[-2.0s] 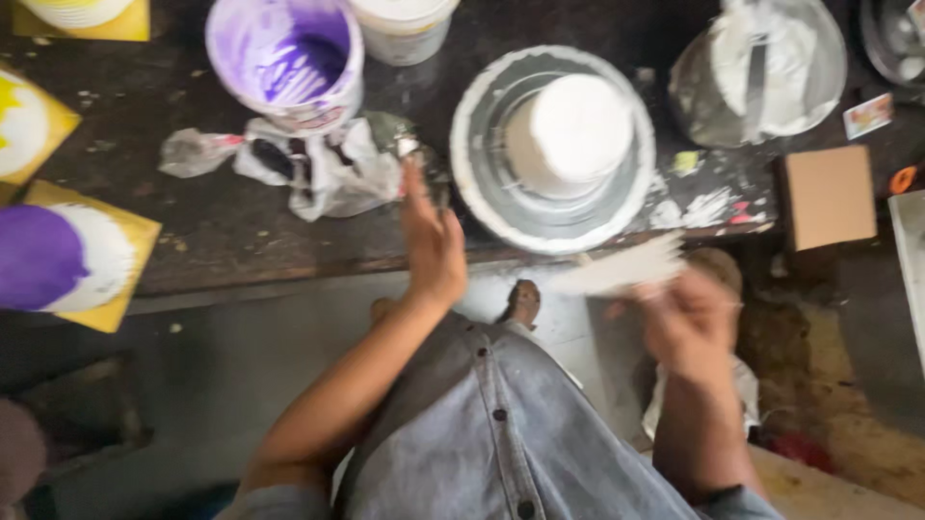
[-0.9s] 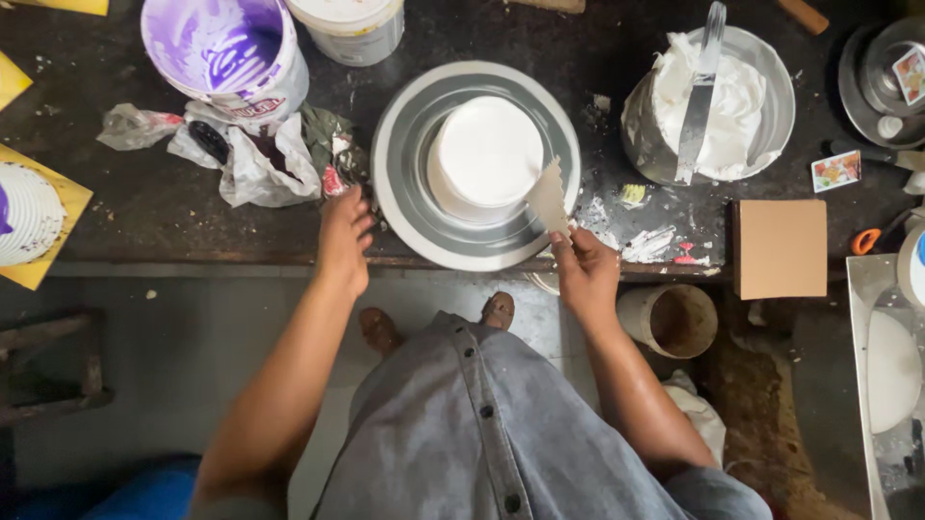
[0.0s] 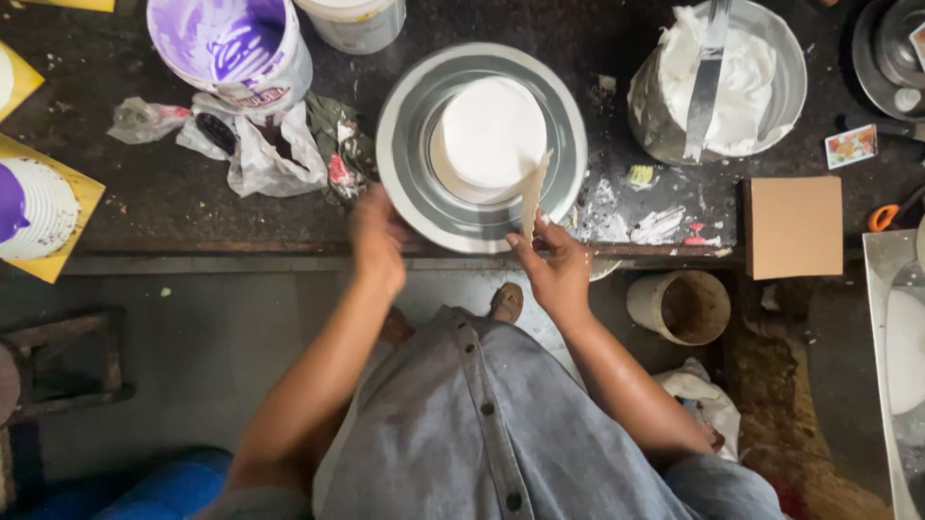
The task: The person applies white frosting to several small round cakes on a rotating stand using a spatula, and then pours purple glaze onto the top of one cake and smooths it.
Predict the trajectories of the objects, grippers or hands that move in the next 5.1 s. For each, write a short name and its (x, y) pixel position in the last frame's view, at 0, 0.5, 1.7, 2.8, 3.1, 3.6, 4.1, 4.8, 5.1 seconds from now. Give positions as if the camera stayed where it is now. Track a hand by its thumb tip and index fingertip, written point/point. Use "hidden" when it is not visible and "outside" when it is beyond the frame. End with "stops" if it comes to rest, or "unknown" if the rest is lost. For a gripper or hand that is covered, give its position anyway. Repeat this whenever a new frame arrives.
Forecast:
white serrated triangular scraper: (533, 194) (525, 198) (523, 202) (517, 201) (523, 202) (518, 207) (524, 206) (522, 205) (515, 201)
left hand: (378, 191)/(394, 197) (471, 272)/(472, 281) (335, 172)/(346, 173) (358, 149)/(352, 154) (368, 87)/(362, 96) (362, 143)/(375, 143) (355, 122)/(339, 122) (354, 118)/(347, 113) (390, 198)/(388, 199)
right hand: (514, 242)/(523, 221) (499, 240)/(522, 212) (508, 248)/(527, 218) (507, 248)/(521, 218) (507, 247)/(524, 217) (504, 250)/(522, 223) (509, 249)/(525, 223) (503, 249)/(522, 242) (500, 248)/(519, 229)

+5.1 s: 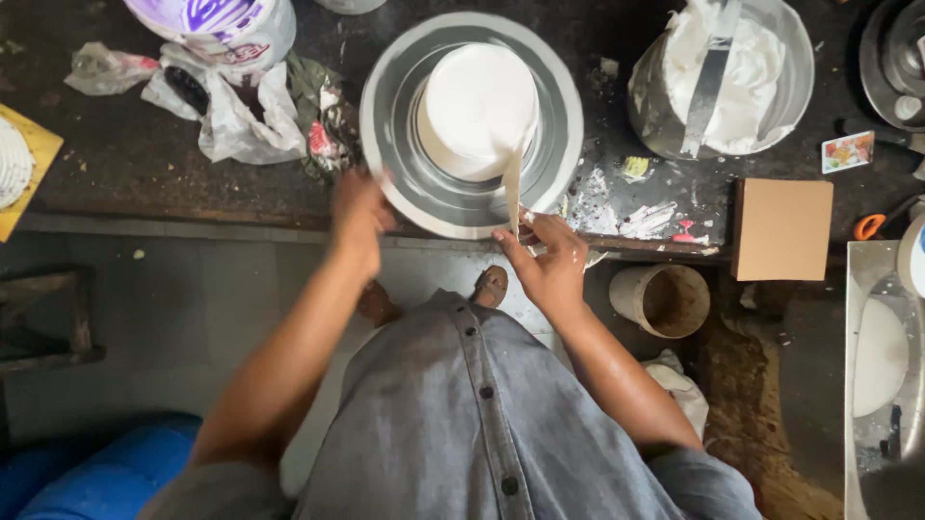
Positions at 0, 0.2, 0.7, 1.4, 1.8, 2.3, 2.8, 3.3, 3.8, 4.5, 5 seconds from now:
round grey cake turntable: (471, 127) (474, 131) (477, 138) (475, 135) (482, 136) (485, 133) (472, 139) (457, 147) stops
white frosted round cake: (478, 111) (479, 122) (480, 124) (480, 125) (486, 121) (496, 118) (476, 129) (456, 134) stops
white serrated triangular scraper: (513, 188) (516, 194) (515, 197) (513, 196) (520, 195) (524, 218) (678, 251) (746, 176) (771, 201) (736, 188) (736, 188)
long metal icing spatula: (710, 72) (710, 72) (710, 72) (710, 72) (710, 72) (710, 72) (710, 72) (787, 86) (810, 96) outside (819, 158)
left hand: (384, 178)/(381, 179) (344, 119)/(343, 123) (454, 272)/(459, 268) (446, 261)/(450, 256) (409, 213)/(424, 215) (418, 230)/(424, 217) (453, 262)/(462, 243) (676, 182)/(668, 185) (688, 198)/(687, 198) (763, 249)/(735, 267) (657, 261)/(653, 277)
right hand: (495, 237)/(515, 218) (497, 239)/(517, 228) (496, 245)/(518, 228) (493, 243)/(512, 231) (499, 242)/(521, 233) (526, 254)/(539, 252) (679, 268)/(679, 254) (801, 209)/(801, 174) (818, 224)/(813, 216) (775, 223)/(790, 227) (816, 136)/(813, 120)

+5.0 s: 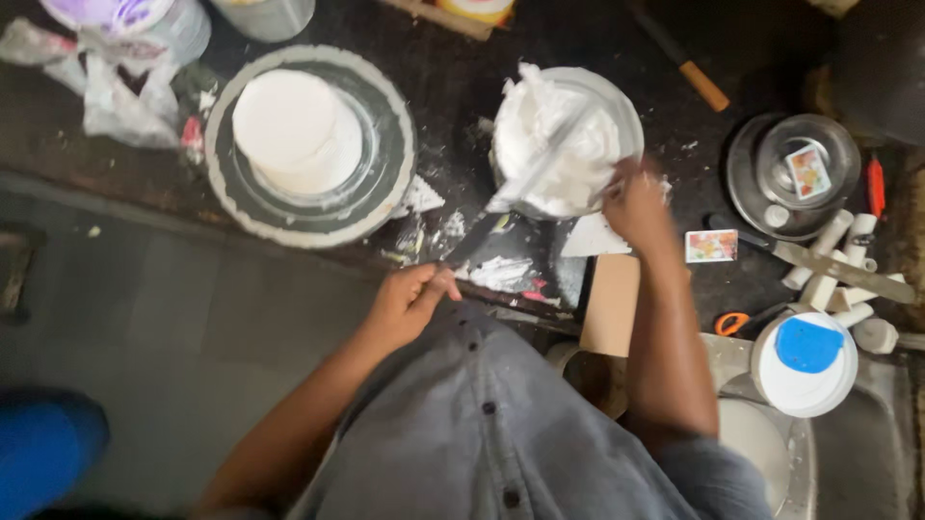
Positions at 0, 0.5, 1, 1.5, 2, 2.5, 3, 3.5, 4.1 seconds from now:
round grey cake turntable: (311, 147) (311, 147) (311, 147) (311, 147) (299, 132) (270, 132) (190, 107) stops
white frosted round cake: (295, 130) (295, 130) (295, 130) (295, 130) (286, 114) (266, 118) (195, 93) stops
long metal icing spatula: (523, 181) (520, 177) (513, 214) (362, 119) (272, 118) (279, 123) (172, 92) (329, 220) (314, 84)
left hand: (447, 278)/(450, 296) (456, 269)/(475, 236) (409, 296)/(393, 306) (339, 226)/(334, 226) (227, 206)/(238, 202) (251, 234)/(265, 233) (246, 241)/(260, 231) (279, 264)/(260, 269) (349, 245)/(346, 238)
right hand: (613, 187)/(611, 172) (497, 236)/(497, 244) (599, 236)/(610, 233) (382, 210)/(412, 156) (365, 216)/(375, 190) (361, 205)/(375, 190) (278, 185)/(280, 172) (661, 262)/(646, 243) (340, 189)/(386, 138)

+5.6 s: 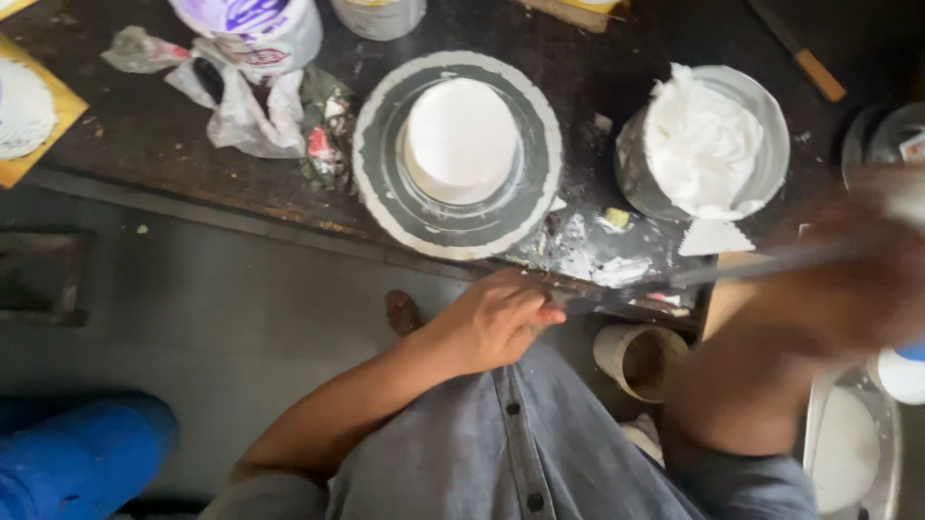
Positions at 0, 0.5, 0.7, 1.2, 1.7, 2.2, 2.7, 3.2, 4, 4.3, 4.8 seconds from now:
long metal icing spatula: (708, 274) (651, 182) (777, 152) (720, 210) (673, 258) (564, 153) (516, 161) (477, 166) (575, 175) (574, 138) (531, 137)
left hand: (549, 324)/(534, 317) (574, 269)/(557, 265) (660, 430)/(696, 395) outside/(727, 504) outside/(725, 493) (390, 233)/(392, 230) (374, 227)/(368, 208) (472, 297)/(469, 277) (521, 265)/(515, 261) (530, 314)/(510, 302) (375, 228)/(377, 219)
right hand: (790, 246)/(793, 227) (589, 241)/(612, 191) (684, 226)/(711, 167) (725, 216)/(731, 232) (711, 216)/(736, 187) (575, 243)/(578, 214) (547, 233)/(553, 207) (492, 221)/(484, 205) (627, 246)/(626, 196) (558, 229)/(581, 178) (554, 212)/(570, 199)

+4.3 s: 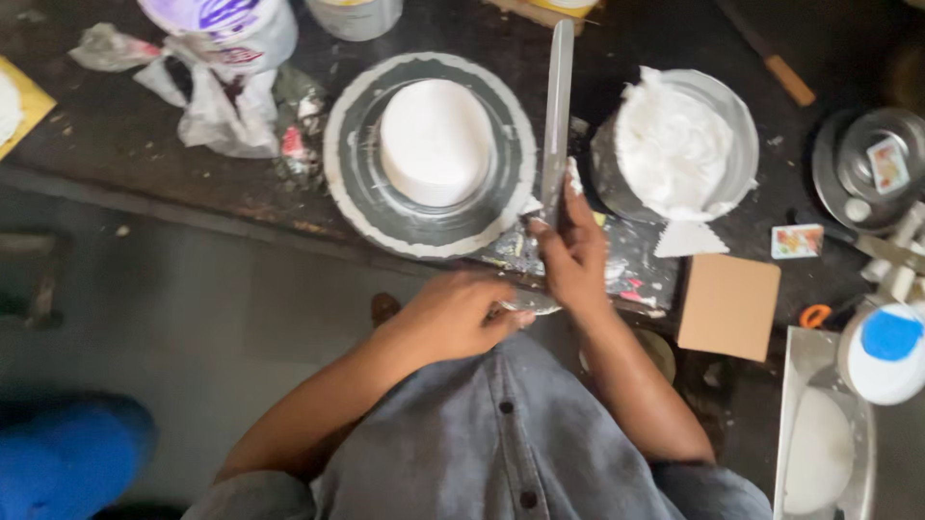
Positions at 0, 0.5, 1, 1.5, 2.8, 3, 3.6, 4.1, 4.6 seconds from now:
round grey cake turntable: (431, 156) (430, 156) (428, 158) (418, 154) (428, 152) (421, 158) (388, 164) stops
white frosted round cake: (435, 142) (441, 145) (437, 148) (426, 144) (437, 138) (427, 144) (393, 151) stops
long metal icing spatula: (555, 130) (512, 129) (479, 141) (491, 131) (528, 143) (511, 150) (432, 190) (485, 158) (545, 123)
left hand: (513, 308)/(493, 296) (359, 224)/(361, 215) (358, 225)/(362, 218) (461, 277)/(462, 252) (394, 235)/(380, 228) (387, 240)/(370, 220) (421, 286)/(410, 263) (515, 306)/(496, 308) (489, 278)/(482, 253)
right hand: (540, 222)/(562, 171) (536, 205)/(552, 192) (508, 212)/(522, 205) (488, 202)/(492, 205) (552, 220)/(562, 202) (537, 219)/(549, 198) (458, 255)/(444, 231) (744, 252)/(746, 228) (507, 224)/(534, 168)

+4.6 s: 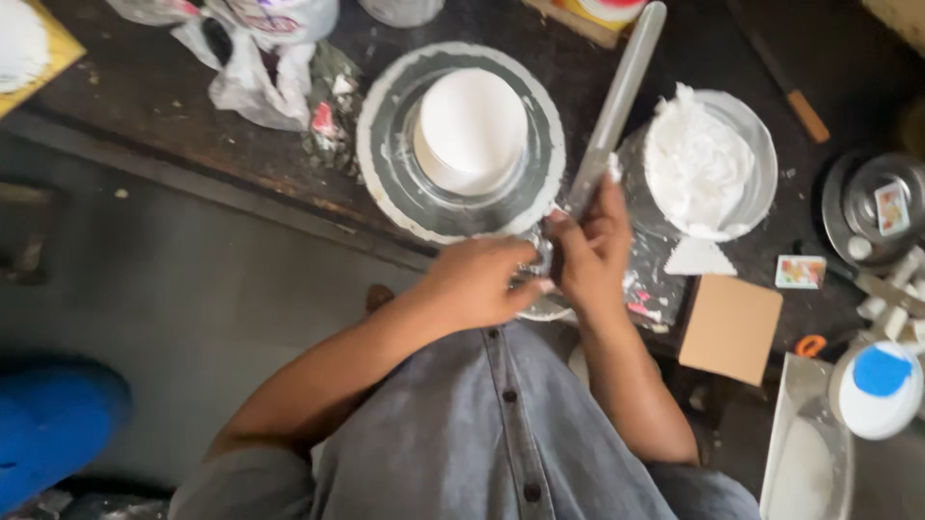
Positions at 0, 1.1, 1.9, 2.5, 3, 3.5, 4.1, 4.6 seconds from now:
round grey cake turntable: (461, 143) (478, 148) stops
white frosted round cake: (470, 130) (484, 139) stops
long metal icing spatula: (610, 123) (544, 133) (481, 180) (748, 333) (493, 142) (238, 142) (343, 136) (295, 195)
dark green stained rag: (332, 111) (332, 111) (332, 111) (332, 111) (332, 111) (332, 111) (282, 140) (373, 114)
left hand: (529, 271)/(525, 244) (427, 228)/(423, 217) (419, 249)/(377, 221) (596, 338)/(569, 330) (464, 250)/(473, 259) (227, 242)/(247, 248) (317, 198)/(318, 209) (253, 231)/(259, 238)
right hand: (555, 219)/(588, 167) (562, 200)/(577, 186) (526, 226)/(530, 210) (728, 273)/(740, 258) (694, 264)/(698, 241) (340, 247)/(355, 188) (317, 189)/(316, 188) (389, 130)/(396, 119)

